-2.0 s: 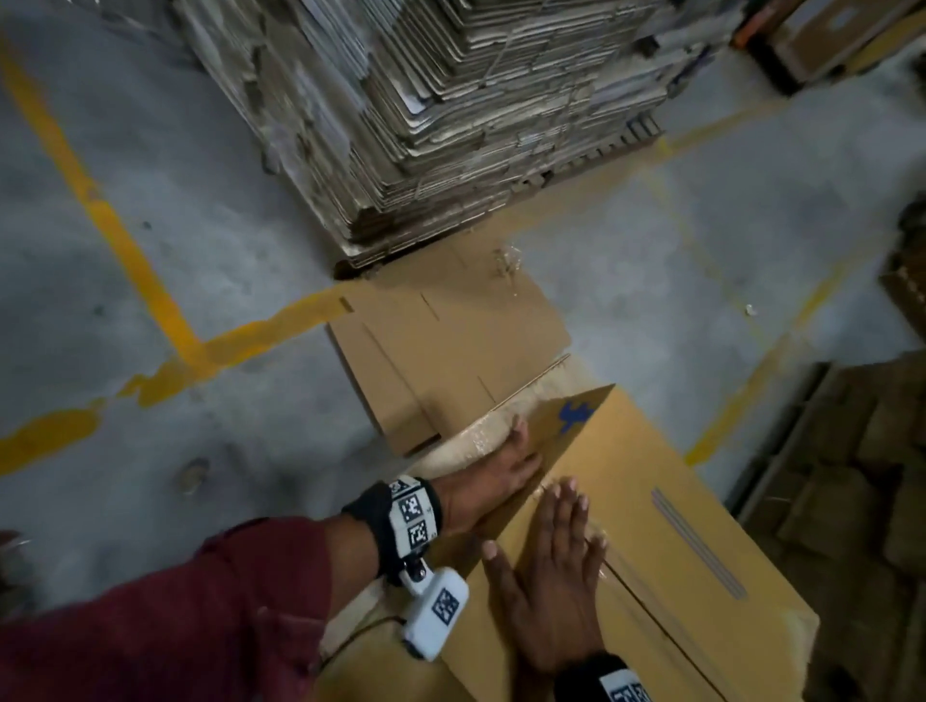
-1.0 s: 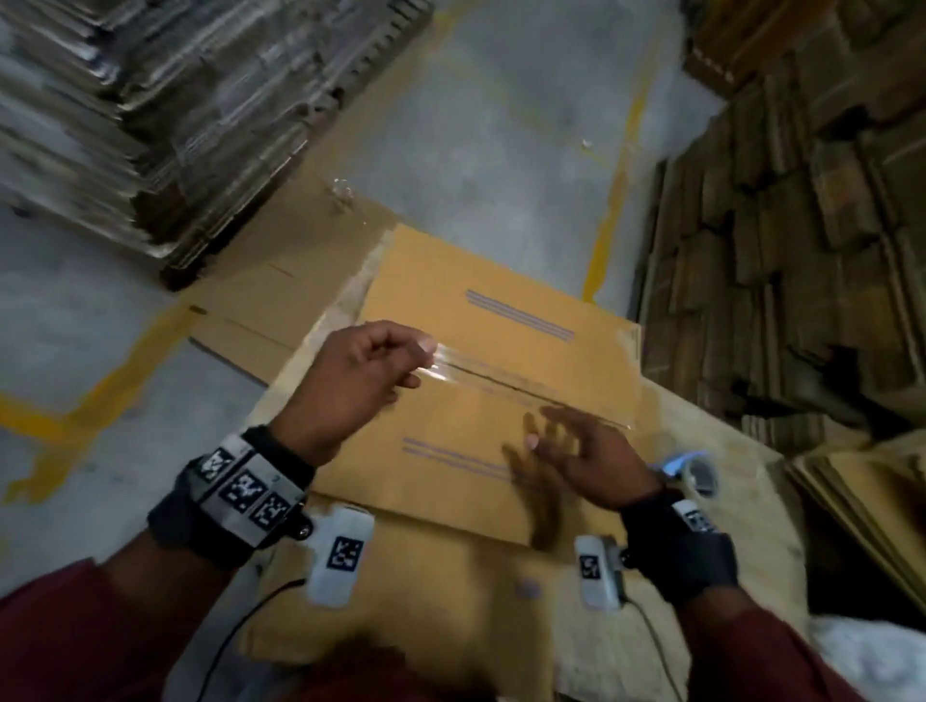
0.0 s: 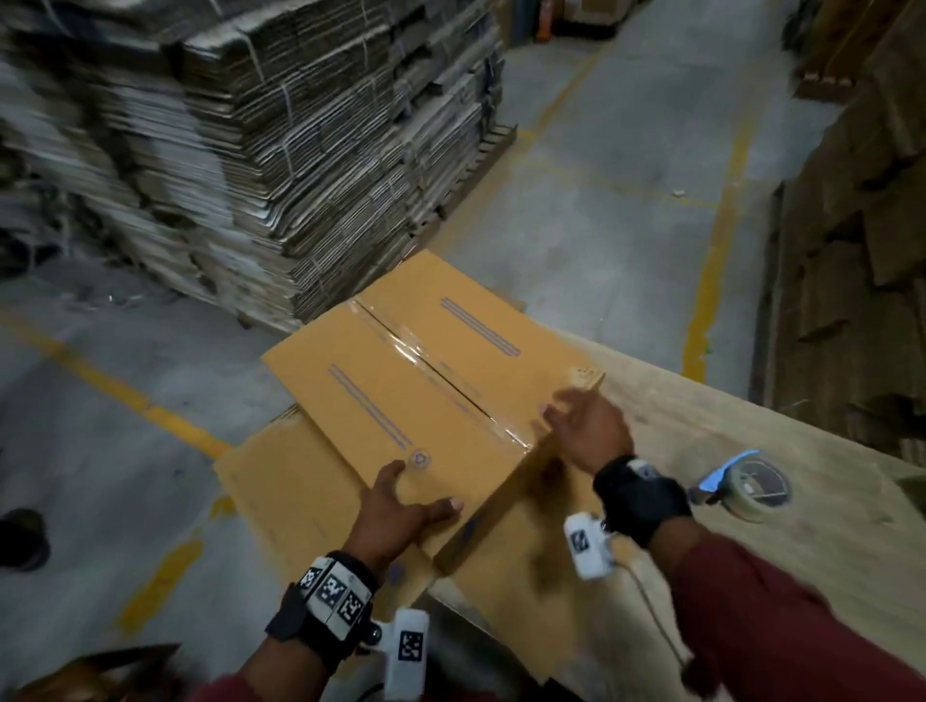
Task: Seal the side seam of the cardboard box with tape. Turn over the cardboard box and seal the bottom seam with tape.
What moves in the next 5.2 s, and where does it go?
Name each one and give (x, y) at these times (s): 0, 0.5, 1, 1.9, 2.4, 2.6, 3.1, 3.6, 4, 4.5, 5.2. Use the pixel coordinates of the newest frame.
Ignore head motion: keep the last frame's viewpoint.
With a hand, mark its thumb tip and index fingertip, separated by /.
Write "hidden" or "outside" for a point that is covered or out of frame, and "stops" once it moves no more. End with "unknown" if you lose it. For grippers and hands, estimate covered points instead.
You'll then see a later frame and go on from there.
brown cardboard box: (437, 391) (485, 369) (501, 380) stops
blue tape dispenser with clear tape roll: (745, 483) (745, 483) (745, 483) (704, 560) (517, 516) (434, 496) (325, 494) (389, 491) (424, 484) (502, 470) (506, 470)
left hand: (461, 506)/(408, 467) (461, 448)/(422, 401) (548, 487)/(528, 425) (597, 517)/(574, 482) (442, 448)/(489, 498) (342, 447)/(396, 493) (297, 481)/(307, 494) (348, 481)/(351, 492) (350, 486)/(354, 484) (345, 468)/(340, 488) (361, 462)/(356, 484)
right hand: (542, 408)/(551, 403) (578, 443)/(607, 405) (725, 493)/(712, 478) (716, 558)/(723, 540) (533, 559)/(528, 492) (453, 537)/(441, 472) (324, 535)/(306, 457) (390, 528)/(375, 484) (441, 517)/(402, 478) (527, 495)/(482, 466) (522, 494)/(491, 470)

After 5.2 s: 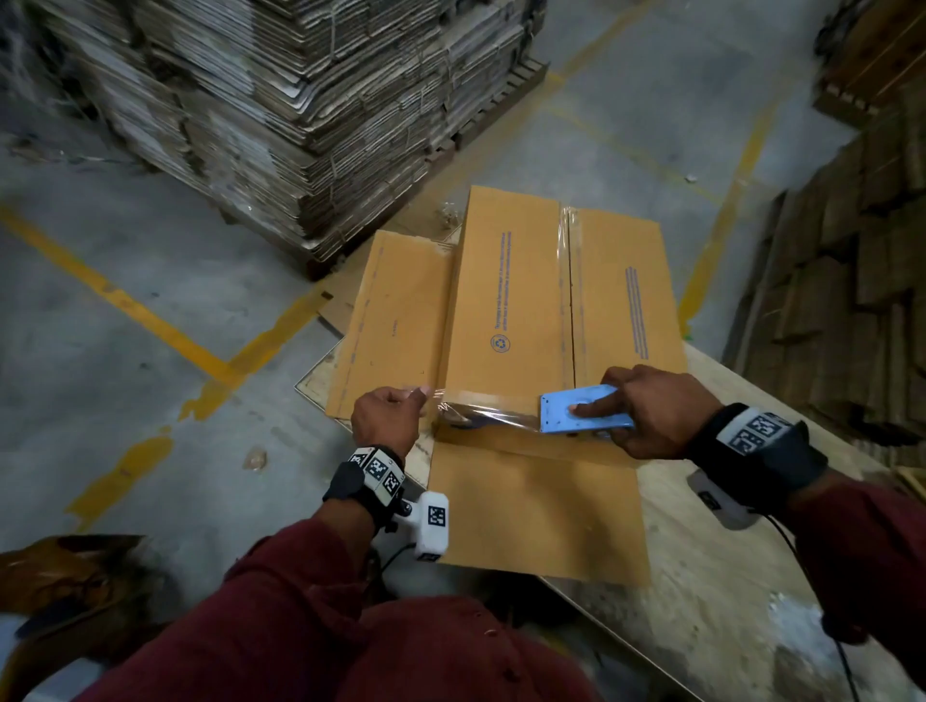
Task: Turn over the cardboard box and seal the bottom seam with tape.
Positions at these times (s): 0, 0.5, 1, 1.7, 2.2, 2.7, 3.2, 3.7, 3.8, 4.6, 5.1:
blue tape dispenser with clear tape roll: (584, 411) (580, 411) (578, 408) (577, 408) (576, 407) (579, 413) (642, 417) (676, 425) (663, 420) (650, 414) (691, 416)
left hand: (427, 382)/(417, 403) (438, 391)/(436, 420) (438, 402)/(435, 423) (431, 365)/(443, 381) (478, 330)/(477, 358) (517, 470)/(528, 387) (519, 470)/(529, 386) (509, 466)/(521, 379) (493, 458)/(509, 373) (616, 479)/(597, 398) (624, 481)/(601, 398)
right hand: (603, 435)/(568, 409) (599, 433)/(564, 409) (594, 435)/(565, 411) (589, 424)/(558, 401) (587, 426)/(557, 402) (604, 423)/(564, 406) (672, 436)/(628, 408) (704, 440)/(664, 414) (693, 434)/(651, 411) (687, 429)/(640, 404) (726, 432)/(683, 405)

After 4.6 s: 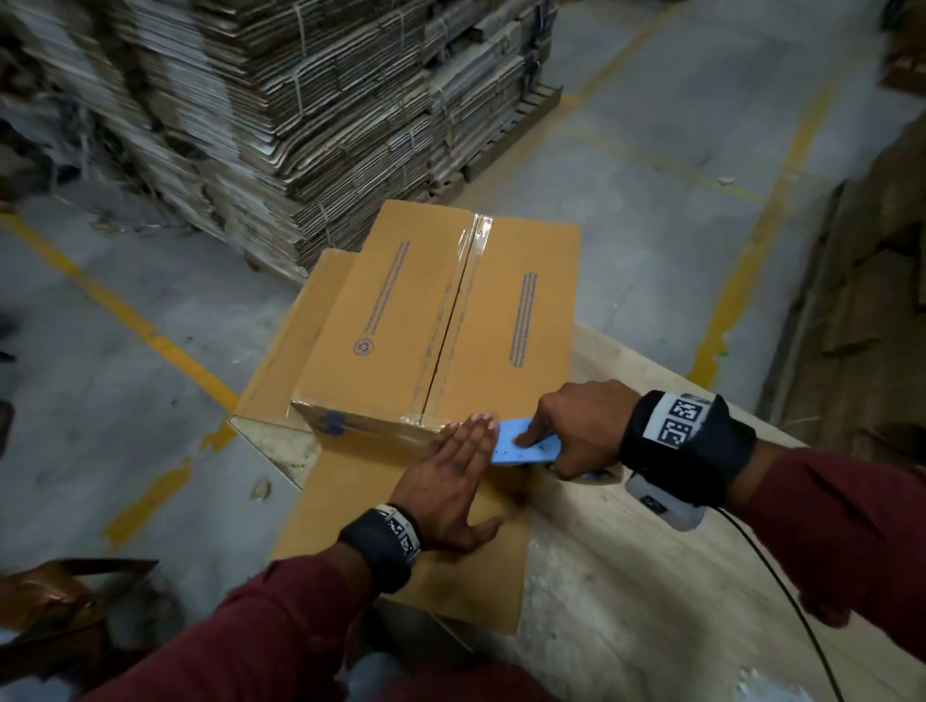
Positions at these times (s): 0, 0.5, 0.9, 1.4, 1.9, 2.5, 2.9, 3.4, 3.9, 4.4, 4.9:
brown cardboard box: (449, 333) (449, 333) (449, 333) (456, 344) (476, 351) (481, 338) (479, 332) (455, 335) (443, 340) stops
blue tape dispenser with clear tape roll: (528, 444) (570, 446) (675, 467) (631, 480) (602, 481) (620, 526) (605, 517) (633, 500) stops
left hand: (502, 518)/(488, 427) (509, 521)/(493, 427) (514, 521)/(497, 427) (524, 514)/(506, 426) (568, 511)/(575, 452) (588, 499)/(581, 445) (603, 501)/(582, 456) (564, 456)/(547, 453) (559, 451)/(525, 454) (561, 452)/(530, 464) (567, 450)/(525, 461)
right hand: (550, 462)/(511, 434) (596, 466)/(551, 435) (713, 496)/(658, 457) (676, 502)/(628, 472) (643, 486)/(612, 468) (659, 513)/(628, 510) (628, 508)/(608, 490) (563, 524)/(585, 467) (501, 507)/(556, 473) (484, 510)/(553, 497) (545, 481)/(569, 478)

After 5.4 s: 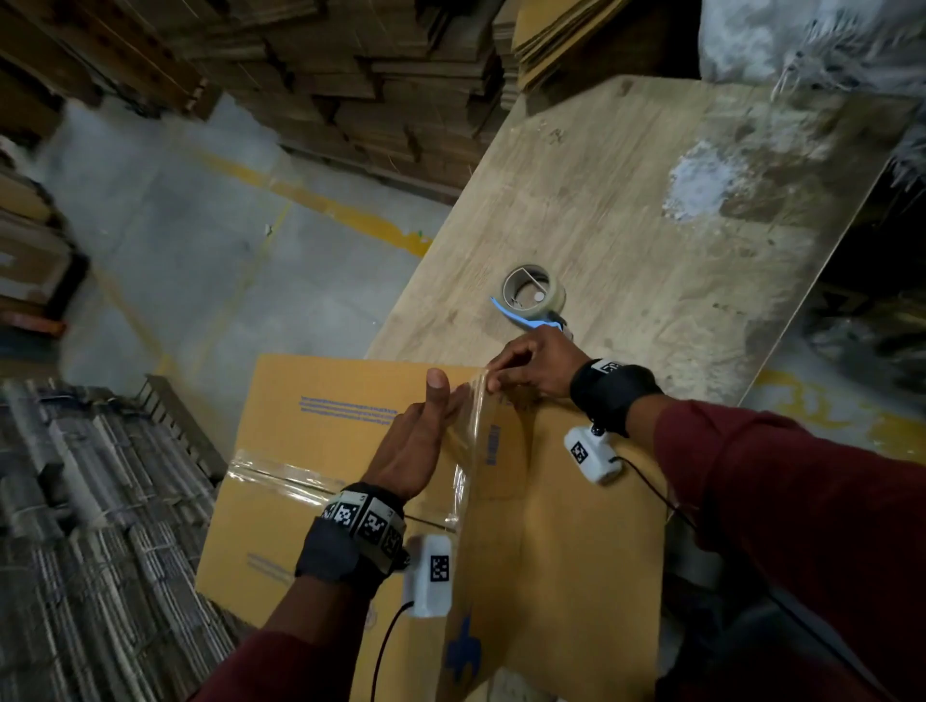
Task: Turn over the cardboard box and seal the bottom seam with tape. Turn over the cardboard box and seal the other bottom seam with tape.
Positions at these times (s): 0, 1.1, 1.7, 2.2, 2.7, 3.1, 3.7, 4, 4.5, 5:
brown cardboard box: (362, 507) (328, 528) (318, 556) (320, 560) (322, 563) (326, 556) (318, 564) (312, 572) stops
left hand: (431, 363)/(476, 379) (288, 511)/(374, 484) outside/(349, 685) outside/(375, 672) outside/(382, 670) outside/(383, 665) outside/(377, 671) outside/(378, 670) outside/(371, 680) outside/(369, 681)
right hand: (489, 386)/(491, 374) (469, 492)/(421, 407) (438, 658)/(379, 557) outside/(388, 640) outside/(396, 642) outside/(390, 650) outside/(401, 650) outside/(401, 650) outside/(401, 643) (433, 691)/(402, 653)

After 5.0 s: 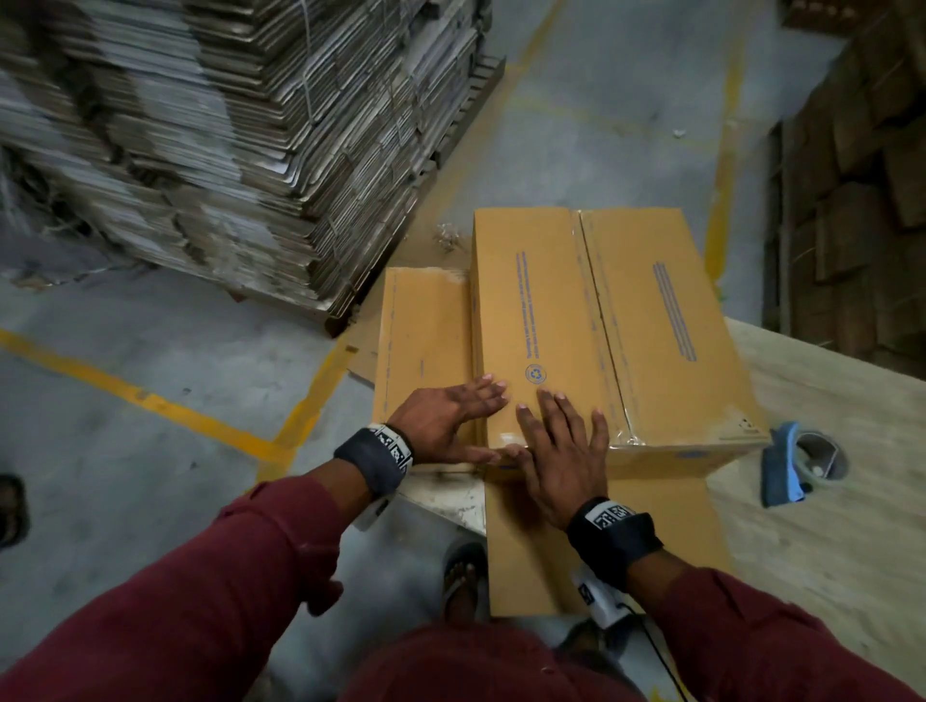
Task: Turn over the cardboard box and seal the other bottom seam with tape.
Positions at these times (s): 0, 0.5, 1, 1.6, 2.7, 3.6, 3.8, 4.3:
brown cardboard box: (605, 333) (592, 330) (534, 355) (503, 352) (552, 335) (613, 341) (619, 346) (618, 349)
blue tape dispenser with clear tape roll: (800, 463) (800, 463) (800, 463) (800, 463) (800, 463) (800, 463) (800, 463) (813, 524)
left hand: (498, 451)/(508, 393) (476, 418)/(460, 362) (557, 427)/(516, 380) (582, 462)/(588, 418) (675, 470)/(573, 402) (607, 477)/(579, 394) (694, 474)/(661, 398) (710, 498)/(669, 419)
right hand: (518, 447)/(522, 412) (674, 421)/(693, 396) (609, 516)/(575, 511) (642, 341)/(650, 286) (698, 363)/(714, 286) (748, 427)/(771, 374) (812, 427)/(799, 414) (821, 517)/(815, 497)

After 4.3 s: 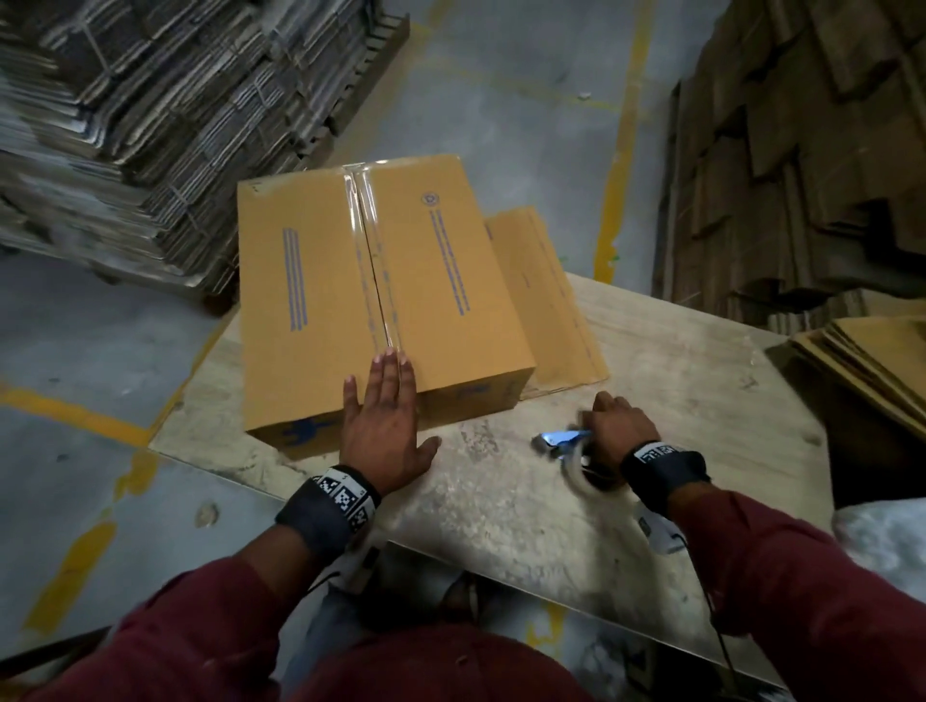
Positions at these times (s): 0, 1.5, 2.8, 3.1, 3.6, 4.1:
blue tape dispenser with clear tape roll: (579, 453) (50, 476) (221, 423) (227, 416) (206, 408) (207, 416)
left hand: (441, 432)/(401, 358) (207, 453)/(214, 444) (198, 418)/(194, 438) (208, 422)/(201, 442) (202, 415)/(198, 435) (247, 423)/(253, 445)
right hand: (584, 446)/(587, 428) (284, 470)/(245, 392) (370, 413)/(333, 390) (371, 406)/(335, 390) (362, 399)/(328, 385) (355, 407)/(321, 394)

